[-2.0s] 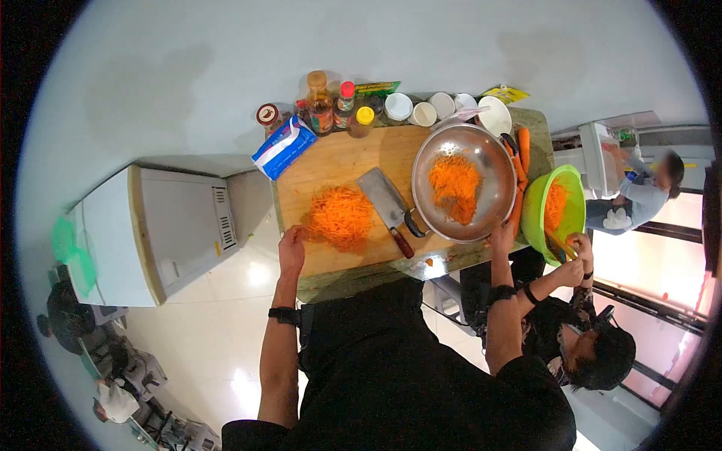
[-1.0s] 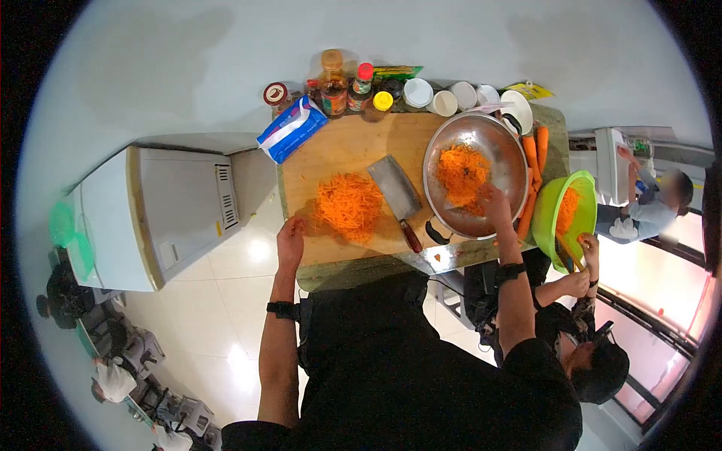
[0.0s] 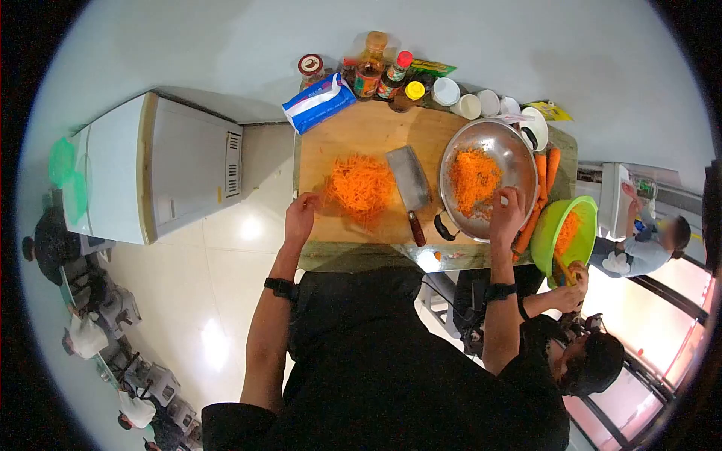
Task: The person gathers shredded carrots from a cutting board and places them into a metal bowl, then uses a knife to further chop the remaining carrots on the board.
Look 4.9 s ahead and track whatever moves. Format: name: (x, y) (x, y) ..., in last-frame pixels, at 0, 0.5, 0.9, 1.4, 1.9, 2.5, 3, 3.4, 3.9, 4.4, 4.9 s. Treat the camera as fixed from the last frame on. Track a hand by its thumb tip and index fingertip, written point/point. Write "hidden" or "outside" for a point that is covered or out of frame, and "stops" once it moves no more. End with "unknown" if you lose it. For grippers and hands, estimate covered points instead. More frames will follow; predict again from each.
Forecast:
metal bowl: (489, 180) (489, 180) (489, 180) (489, 180) (489, 180) (489, 180) (489, 180) (491, 182) (503, 194) stops
cleaver with dark red handle: (410, 189) (410, 189) (410, 189) (412, 187) (403, 199) (425, 208) (427, 213) (421, 213) (402, 197) (420, 194) (410, 187)
left hand: (312, 202)/(316, 198) (331, 198)/(335, 195) (340, 199)/(340, 193) (371, 214)/(378, 182) (382, 203)/(385, 181) (378, 199)/(383, 177) (388, 194)/(390, 175) (443, 167)/(434, 164) (460, 182)/(453, 184) (420, 174)/(413, 169) (377, 196)/(381, 172)
right hand: (499, 195)/(502, 191) (495, 193)/(495, 188) (447, 223)/(448, 212) (410, 224)/(421, 212) (406, 220)/(412, 211) (429, 234)/(432, 221) (427, 235)/(430, 232) (425, 236)/(433, 215) (419, 239)/(422, 217) (428, 218)/(432, 203) (414, 210)/(418, 202)

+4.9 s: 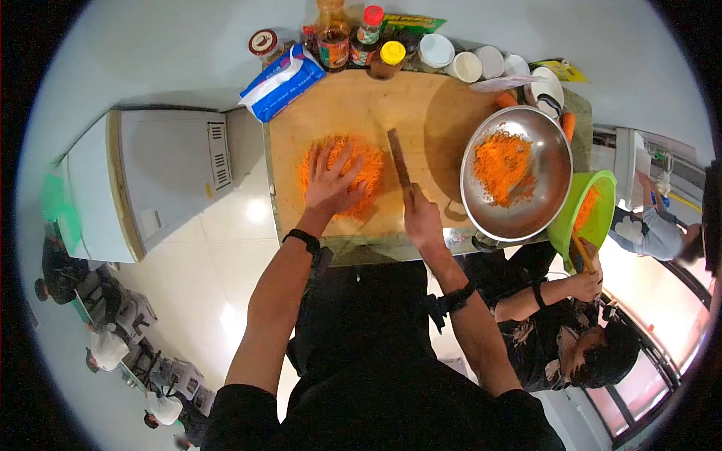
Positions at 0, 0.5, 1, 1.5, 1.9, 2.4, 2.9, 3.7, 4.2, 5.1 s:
cleaver with dark red handle: (402, 167) (384, 179) (380, 173) (375, 164) (377, 178) (380, 170) (372, 173) (372, 165) (371, 182) (366, 174)
left hand: (362, 182)/(364, 155) (362, 184)/(361, 163) (360, 183)/(358, 164) (360, 183)/(358, 167) (360, 183)/(357, 168) (359, 183)/(355, 166) (358, 185)/(355, 165) (356, 181)/(350, 165) (355, 181)/(348, 166) (345, 188)/(352, 174)
right hand: (407, 196)/(412, 185) (391, 210)/(397, 195) (387, 206)/(392, 191) (379, 190)/(386, 187) (386, 211)/(391, 209) (385, 196)/(390, 188) (377, 203)/(387, 198) (377, 192)/(384, 191) (374, 212)/(383, 208) (372, 204)/(378, 198)

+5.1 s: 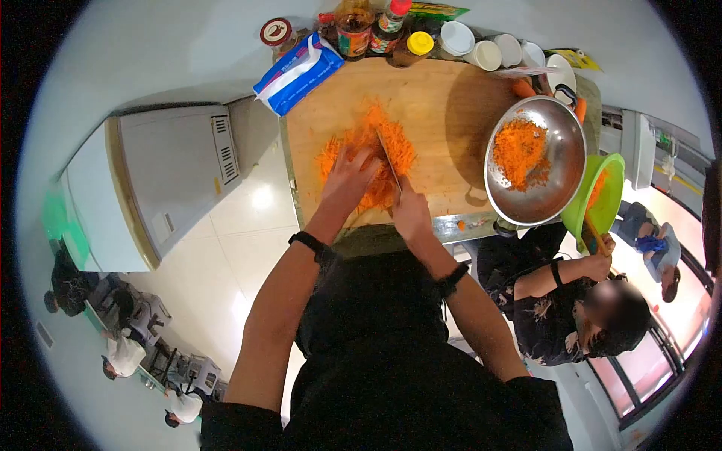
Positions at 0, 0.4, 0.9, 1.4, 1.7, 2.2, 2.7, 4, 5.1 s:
cleaver with dark red handle: (390, 163) (397, 157) (398, 176) (388, 147) (388, 173) (373, 144) (392, 177) (385, 181) (379, 175)
left hand: (369, 179)/(375, 163) (369, 178)/(377, 164) (369, 182)/(379, 170) (368, 179)/(379, 167) (363, 186)/(372, 176) (366, 180)/(376, 171) (364, 182)/(376, 172) (365, 186)/(374, 175) (361, 191)/(370, 181)
right hand: (397, 193)/(403, 187) (408, 185)/(412, 181) (409, 217)/(412, 199) (399, 192)/(402, 169) (400, 213)/(403, 202) (390, 182)/(394, 158) (402, 216)/(406, 203) (398, 217)/(404, 208) (392, 215)/(396, 194)

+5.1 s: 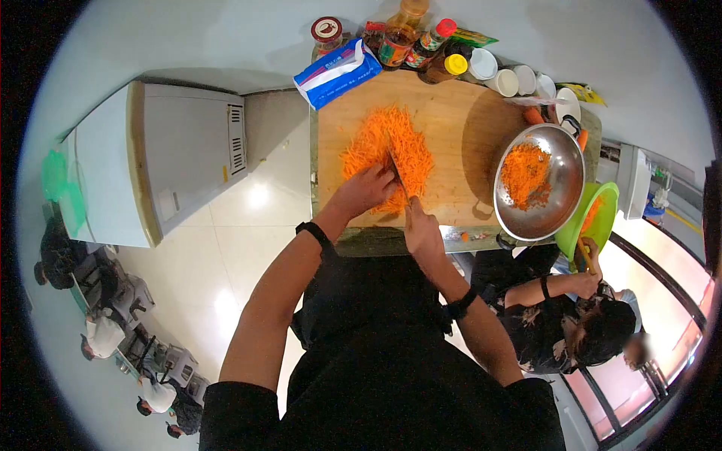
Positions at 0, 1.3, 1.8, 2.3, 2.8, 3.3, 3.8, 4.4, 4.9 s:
cleaver with dark red handle: (399, 179) (390, 160) (400, 180) (388, 175) (395, 190) (397, 163) (423, 159) (417, 179) (397, 164)
left hand: (382, 192)/(391, 184) (383, 188)/(390, 180) (371, 196)/(379, 187) (368, 204)/(381, 193) (367, 196)/(378, 183) (372, 193)/(379, 184) (365, 146)/(371, 127) (378, 176)/(382, 153) (372, 186)/(374, 162)
right hand: (407, 218)/(412, 199) (400, 194)/(406, 170) (408, 218)/(412, 211) (398, 205)/(402, 198) (402, 221)/(406, 209) (405, 192)/(408, 187) (422, 194)/(427, 187) (426, 211)/(431, 212) (406, 196)/(408, 185)

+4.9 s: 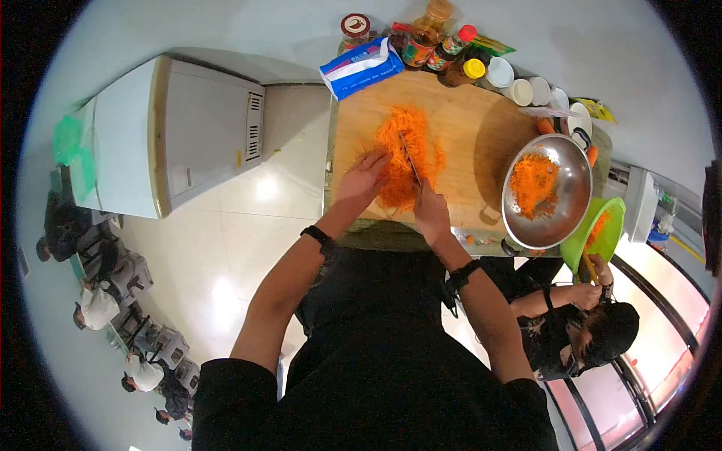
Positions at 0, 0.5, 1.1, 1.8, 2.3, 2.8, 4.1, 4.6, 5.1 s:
cleaver with dark red handle: (411, 161) (425, 147) (431, 168) (416, 154) (411, 168) (417, 157) (422, 172) (431, 171) (421, 156)
left hand: (386, 179)/(390, 156) (400, 163)/(399, 135) (383, 175)/(385, 148) (387, 169)/(397, 150) (381, 168)/(380, 155) stops
right hand: (417, 192)/(420, 182) (430, 176)/(436, 176) (437, 194)/(439, 191) (420, 181)/(424, 180) (416, 194)/(421, 194) (423, 186)/(428, 180) (436, 216)/(431, 181) (443, 216)/(444, 181) (429, 201)/(428, 163)

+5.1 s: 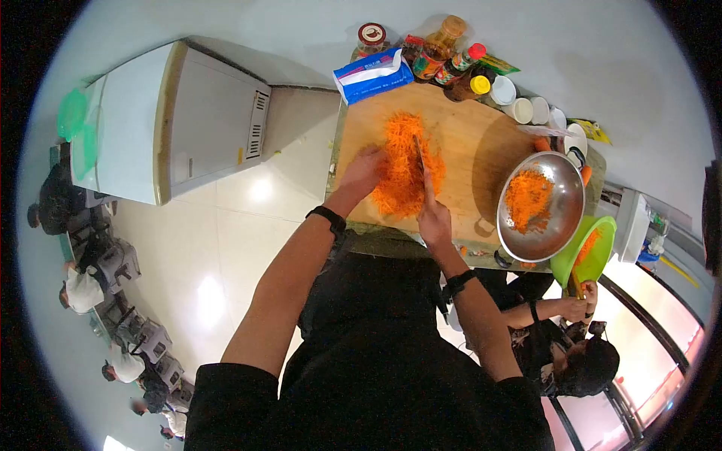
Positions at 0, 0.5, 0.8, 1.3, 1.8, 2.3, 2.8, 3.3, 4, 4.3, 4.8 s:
cleaver with dark red handle: (423, 165) (417, 194) (411, 178) (424, 183) (411, 161) (439, 179) (447, 145) (488, 169) (489, 218) (439, 187) (381, 213)
pile of shredded carrots: (406, 167) (408, 167) (410, 166) (409, 167) (409, 163) (404, 170) (416, 174) (414, 181) (411, 179) stops
left hand: (383, 171)/(386, 159) (379, 183)/(379, 159) (383, 183)/(382, 157) (394, 174)/(398, 153) (387, 177)/(394, 160) (406, 139)/(410, 119) (410, 157)/(421, 140) (416, 158)/(421, 138) (386, 162)/(383, 139) (388, 169)/(387, 148) (339, 135)/(345, 128)
right hand: (427, 209)/(429, 172) (422, 231)/(431, 211) (410, 217)/(419, 200) (427, 216)/(432, 212) (412, 192)/(417, 183) (439, 210)/(442, 209) (453, 172)/(457, 165) (479, 199)/(489, 184) (470, 246)/(485, 228) (429, 225)/(442, 207) (400, 240)/(398, 223)

